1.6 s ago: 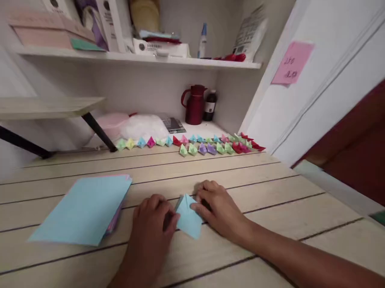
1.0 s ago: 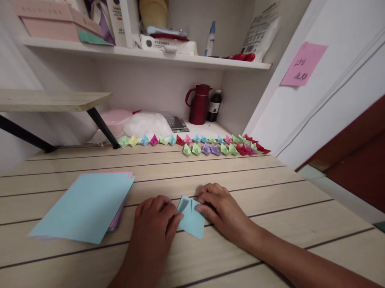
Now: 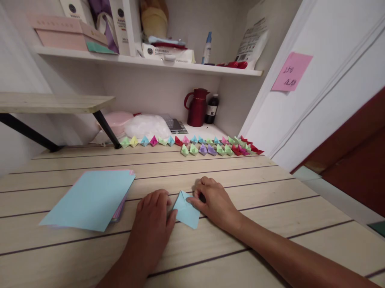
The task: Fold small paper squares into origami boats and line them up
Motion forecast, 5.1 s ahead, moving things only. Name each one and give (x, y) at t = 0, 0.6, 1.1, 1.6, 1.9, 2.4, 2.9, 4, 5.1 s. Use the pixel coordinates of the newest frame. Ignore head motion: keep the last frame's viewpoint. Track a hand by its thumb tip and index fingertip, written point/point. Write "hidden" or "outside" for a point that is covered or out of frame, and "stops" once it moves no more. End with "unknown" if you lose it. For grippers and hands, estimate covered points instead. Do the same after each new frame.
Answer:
left hand: (169, 209)/(171, 205) (177, 233)/(184, 215) (168, 216)/(176, 196) (186, 242)/(196, 208) (187, 239)/(195, 209) (184, 236)/(193, 208) (186, 236)/(194, 209) (186, 236)/(192, 209) (177, 212)/(171, 199)
right hand: (190, 198)/(197, 201) (190, 198)/(198, 200) (189, 198)/(197, 200) (192, 197)/(196, 195) (209, 188)/(200, 179) (209, 223)/(198, 202) (215, 211)/(203, 186) (204, 195)/(194, 179) (188, 201)/(190, 195)

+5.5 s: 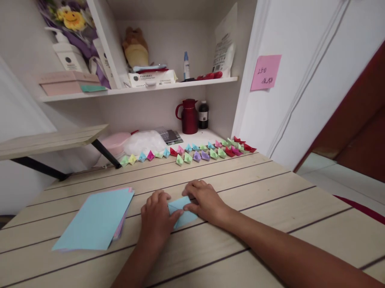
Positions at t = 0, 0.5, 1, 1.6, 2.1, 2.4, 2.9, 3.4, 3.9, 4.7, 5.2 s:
light blue folded origami paper: (181, 212) (188, 214) (182, 193) (180, 196) (185, 203) (185, 205) (184, 205) (184, 204) (184, 205) (187, 208) (185, 206)
left hand: (177, 208)/(170, 199) (175, 209)/(176, 204) (177, 197)/(164, 183) (177, 200)/(177, 201) (174, 206)/(177, 213) (179, 216)/(181, 220) (180, 207)/(177, 221) (173, 212)/(181, 215) (180, 211)/(178, 220) (181, 213)/(177, 218) (179, 209)/(174, 217)
right hand: (186, 209)/(184, 197) (188, 205)/(189, 197) (188, 189)/(196, 191) (185, 197)/(189, 187) (189, 201)/(187, 202) (197, 209)/(190, 209) (192, 203)/(194, 205) (193, 211)/(192, 210) (190, 209)/(194, 211) (197, 214)/(193, 206) (192, 207)/(194, 208)

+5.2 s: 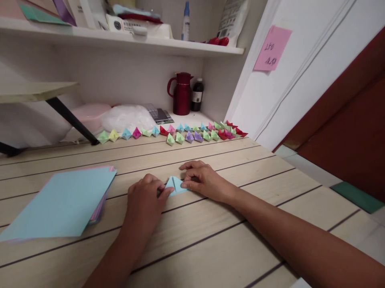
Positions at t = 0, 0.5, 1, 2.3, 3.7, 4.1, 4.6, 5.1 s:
light blue folded origami paper: (175, 186) (177, 187) (171, 186) (170, 187) (167, 191) stops
left hand: (169, 189)/(163, 197) (169, 192)/(165, 195) (167, 189)/(160, 201) (166, 191)/(159, 198) (160, 199)/(163, 189) (158, 198)/(163, 184) (158, 194)/(161, 171) (157, 182)/(150, 159)
right hand: (184, 187)/(186, 187) (188, 189)/(181, 182) (181, 184)/(183, 185) (179, 188)/(177, 178) (175, 187)/(168, 184) stops

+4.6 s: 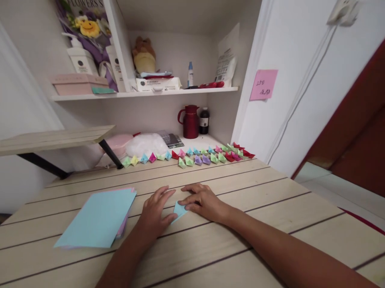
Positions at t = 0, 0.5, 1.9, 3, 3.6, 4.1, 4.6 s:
light blue folded origami paper: (179, 210) (177, 212) (175, 213) (186, 210) stops
left hand: (171, 215)/(174, 193) (170, 203)/(165, 181) (164, 225)/(170, 208) (181, 238)/(185, 214) stops
right hand: (185, 209)/(178, 204) (186, 209)/(178, 204) (184, 209)/(177, 205) (190, 205)/(182, 194) (190, 208)/(183, 187) (198, 212)/(181, 198) (193, 200)/(186, 199)

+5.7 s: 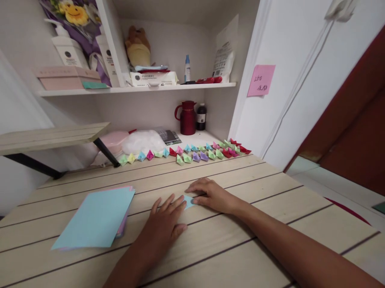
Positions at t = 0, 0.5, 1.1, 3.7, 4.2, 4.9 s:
light blue folded origami paper: (187, 202) (185, 204) (183, 206) (171, 198) (175, 198) (153, 189)
left hand: (184, 225)/(189, 204) (180, 219)/(186, 195) (179, 214)/(175, 196) (169, 196)/(166, 192) (172, 196)/(170, 192) (152, 188)/(149, 183)
right hand: (193, 203)/(186, 192) (192, 212)/(186, 199) (190, 213)/(188, 203) unknown

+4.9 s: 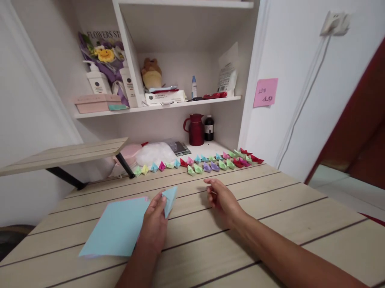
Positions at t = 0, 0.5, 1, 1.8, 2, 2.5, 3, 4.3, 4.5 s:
light blue folded origami paper: (169, 199) (186, 204) (191, 208) (193, 215) (192, 209) (190, 208) (193, 207) (194, 210) (194, 211)
left hand: (168, 198)/(165, 193) (182, 203)/(179, 193) (189, 207)/(184, 198) (190, 207)/(188, 212) (191, 207)/(182, 198) (193, 210)/(173, 189) (192, 212)/(189, 213) (190, 207)/(194, 203) (190, 206)/(193, 202)
right hand: (208, 178)/(205, 181) (194, 209)/(194, 202) (194, 208)/(193, 208) (195, 212)/(193, 213) (195, 209)/(192, 209) (197, 210)/(192, 211) (198, 210)/(191, 208) (203, 203)/(192, 193) (200, 204)/(191, 197)

